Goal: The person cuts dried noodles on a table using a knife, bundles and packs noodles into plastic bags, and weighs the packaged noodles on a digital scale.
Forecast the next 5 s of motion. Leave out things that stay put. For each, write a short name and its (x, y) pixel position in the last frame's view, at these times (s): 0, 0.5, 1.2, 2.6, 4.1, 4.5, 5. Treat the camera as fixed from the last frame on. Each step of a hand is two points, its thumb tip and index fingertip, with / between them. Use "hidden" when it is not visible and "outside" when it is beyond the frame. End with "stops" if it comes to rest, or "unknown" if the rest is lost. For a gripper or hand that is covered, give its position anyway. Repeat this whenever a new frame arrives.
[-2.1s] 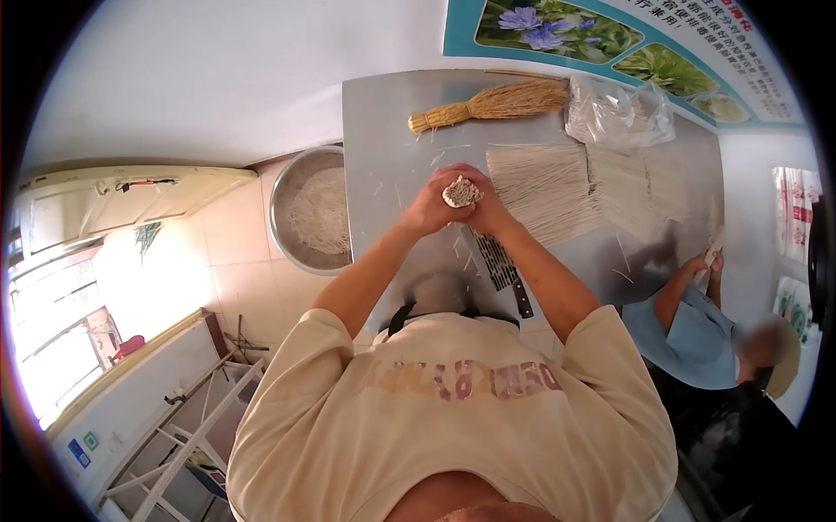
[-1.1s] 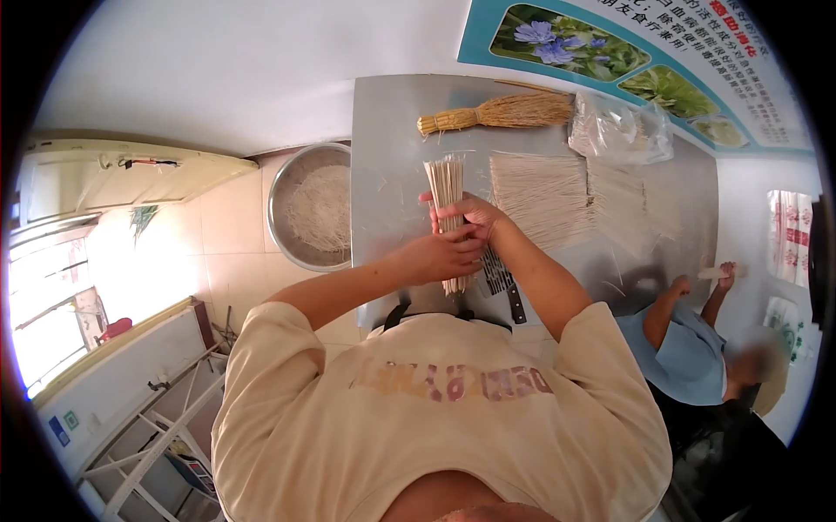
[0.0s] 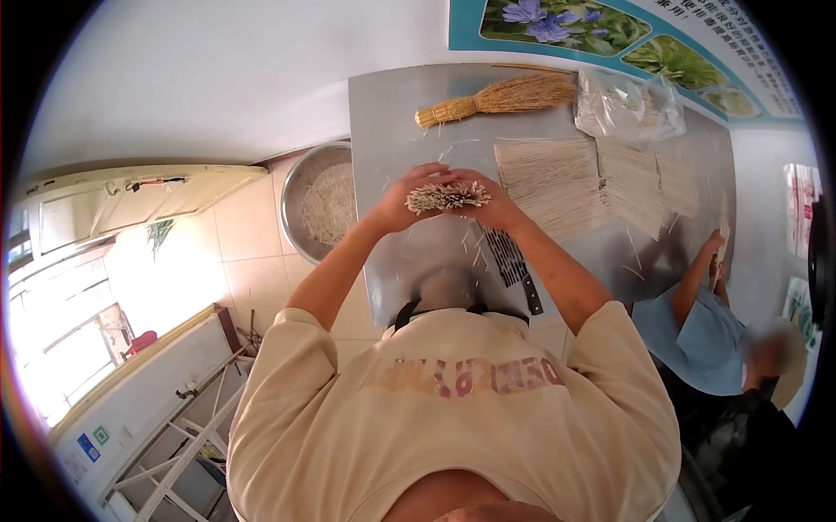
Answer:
bundle of dried noodles: (447, 198) (478, 172) (495, 169) (498, 330) (732, 97) (654, 80) (632, 93)
left hand: (445, 214)/(455, 180) (485, 197)/(495, 127) (500, 223)/(474, 195) (480, 364)/(503, 360) (614, 139)/(590, 133) (632, 65)/(627, 68) (655, 67)/(654, 70)
right hand: (449, 212)/(447, 182) (458, 181)/(455, 154) (484, 140)/(485, 137) (544, 326)/(488, 292) (720, 89)/(722, 76) (660, 95)/(660, 73) (627, 93)/(625, 75)

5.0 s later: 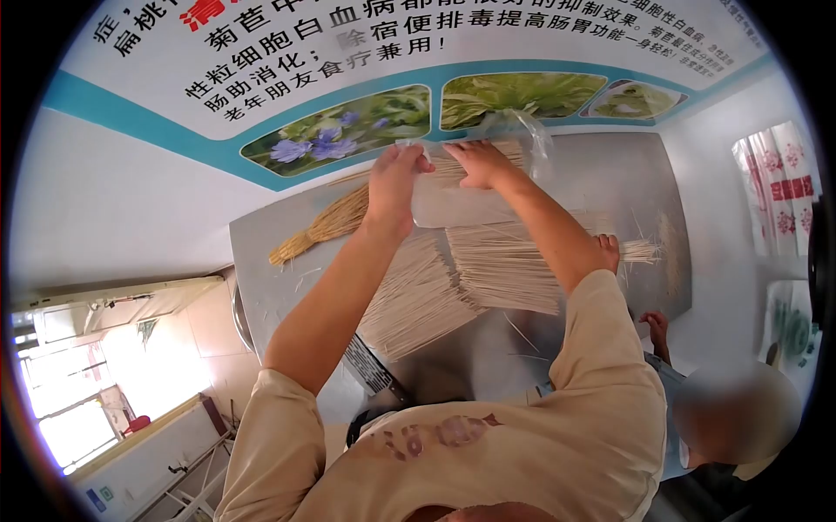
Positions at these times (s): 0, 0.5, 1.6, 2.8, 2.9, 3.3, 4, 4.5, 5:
bundle of dried noodles: hidden hidden hidden (410, 329) (410, 329) (403, 318) (392, 298) (407, 337) (420, 353)
cleaver with striped blade: (374, 371) (374, 371) (374, 371) (452, 401) (473, 401) (450, 354) (446, 339) (460, 348) (460, 348)
left hand: (419, 148)/(420, 153) (411, 149)/(417, 152) (412, 164)/(417, 166) (410, 351)/(391, 326) (421, 351)/(403, 317) (399, 341)/(385, 304) (378, 305)/(379, 294) (392, 332)/(389, 323) (413, 327)/(423, 303)
right hand: (461, 167)/(452, 147) (550, 134)/(554, 135) (557, 148)/(560, 151) (467, 430)/(471, 421) (484, 428)/(485, 424) (464, 372)/(460, 369) (446, 345)/(448, 338) (410, 314)/(409, 314) (410, 348)/(411, 344)

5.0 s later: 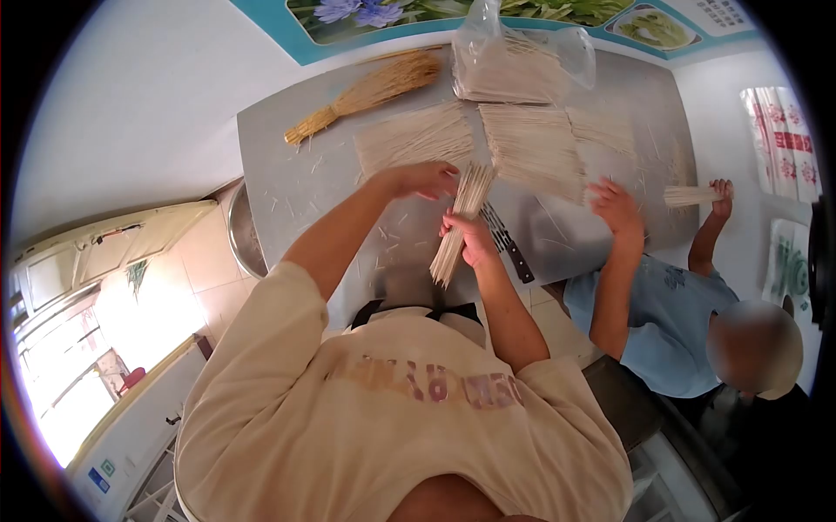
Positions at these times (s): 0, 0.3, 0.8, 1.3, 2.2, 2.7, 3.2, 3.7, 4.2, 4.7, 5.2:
bundle of dried noodles: (461, 222) (456, 239) (438, 255) (449, 258) (423, 266) (457, 252) (427, 266) (428, 292) (437, 279) (450, 232) (470, 233)
left hand: (453, 195)/(459, 175) (468, 261)/(459, 219) (457, 270)/(457, 252) (453, 294)/(457, 292) (436, 275)/(448, 237) (479, 286)/(489, 187) (422, 316)/(437, 303) (400, 293)/(433, 307) (380, 260)/(415, 259) (382, 235)/(415, 234) (346, 248)/(371, 254)
right hand: (449, 218)/(449, 215) (435, 246)/(441, 225) (444, 265)/(450, 239) (456, 224)/(425, 234) (421, 268)/(418, 243) (449, 230)/(442, 202) (518, 222)/(447, 217) (435, 253)/(426, 246) (424, 282)/(431, 267) (428, 243)/(435, 231) (423, 240)/(436, 229)

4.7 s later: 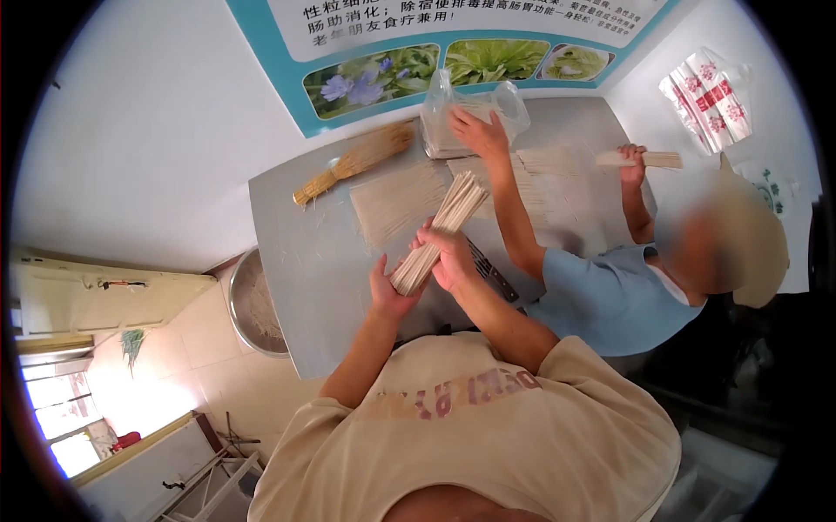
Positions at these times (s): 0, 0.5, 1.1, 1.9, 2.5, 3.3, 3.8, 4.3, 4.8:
bundle of dried noodles: (439, 231) (451, 200) (415, 147) outside (490, 63) (474, 70) (464, 103) (480, 91) hidden
clear plastic bag of noodles: (470, 124) (470, 124) (470, 124) (470, 124) (470, 124) (470, 120) (472, 121) (477, 122) (484, 103)
left hand: (385, 255)/(412, 253) (355, 273)/(377, 275) (342, 269)/(364, 269) (329, 268)/(350, 264) (399, 155)/(398, 157) (438, 78)/(448, 75) (436, 80)/(441, 77) (444, 79)/(445, 78) (437, 48)/(443, 48)
right hand: (424, 232)/(428, 226) (421, 216)/(429, 208) (378, 173)/(387, 161) outside (476, 76)/(477, 76) (458, 84)/(459, 81) (479, 111)/(472, 100) (530, 87)/(537, 77) (561, 43)/(570, 60)

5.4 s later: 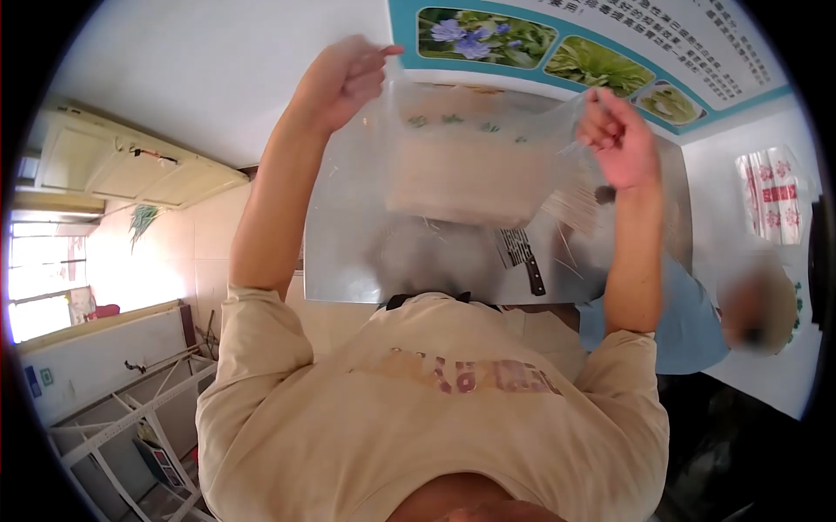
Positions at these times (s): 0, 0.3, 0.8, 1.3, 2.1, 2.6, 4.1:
bundle of dried noodles: (481, 159) (481, 159) (481, 159) (481, 159) (481, 162) (485, 191) (491, 200)
cleaver with striped blade: (520, 251) (520, 251) (518, 244) (516, 237) (506, 218) (508, 217) (512, 236)
clear plastic bag of noodles: (468, 163) (371, 167) (343, 171) stops
left hand: (377, 52)/(402, 52) (261, 121)/(282, 108) (256, 182)/(255, 173) (465, 213)/(466, 181) (465, 169)/(467, 158) (473, 198)/(474, 187) (516, 202)/(516, 183)
right hand: (606, 93)/(594, 103) (445, 102)/(447, 114) (395, 123)/(396, 130) (535, 270)/(545, 254) (513, 240)/(511, 234) (522, 240)/(519, 230) (507, 230)/(508, 203)

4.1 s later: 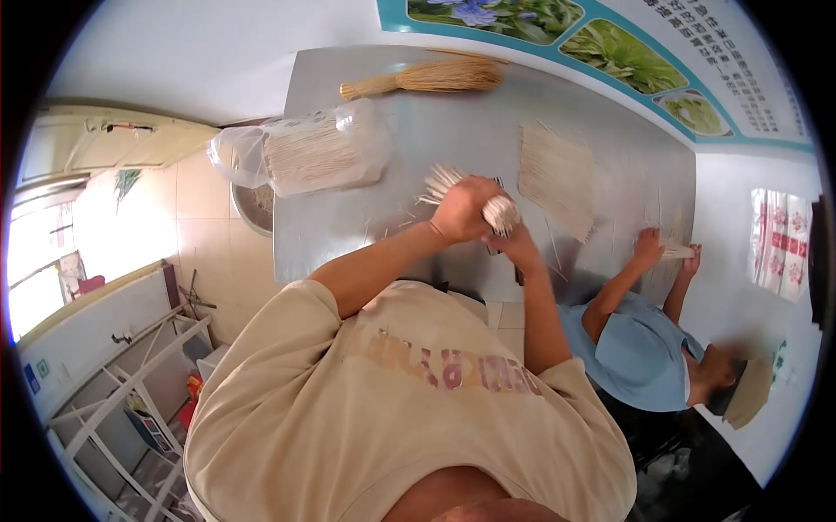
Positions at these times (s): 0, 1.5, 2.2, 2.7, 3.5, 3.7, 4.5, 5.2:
bundle of dried noodles: (473, 201) (475, 188) (539, 152) (475, 227) (471, 209) (419, 179) (218, 122) (244, 124)
left hand: (499, 215)/(502, 194) (475, 205)/(491, 177) (517, 219)/(509, 165) (456, 272)/(475, 270) (367, 201)/(393, 211) (242, 202)/(233, 200) (201, 159)/(221, 144) (201, 156)/(223, 132)
right hand: (487, 233)/(493, 202) (456, 207)/(458, 181) (529, 132)/(528, 121) (526, 213)/(461, 194) (469, 188)/(475, 183) (372, 176)/(391, 160) (215, 147)/(214, 129) (239, 144)/(244, 132)

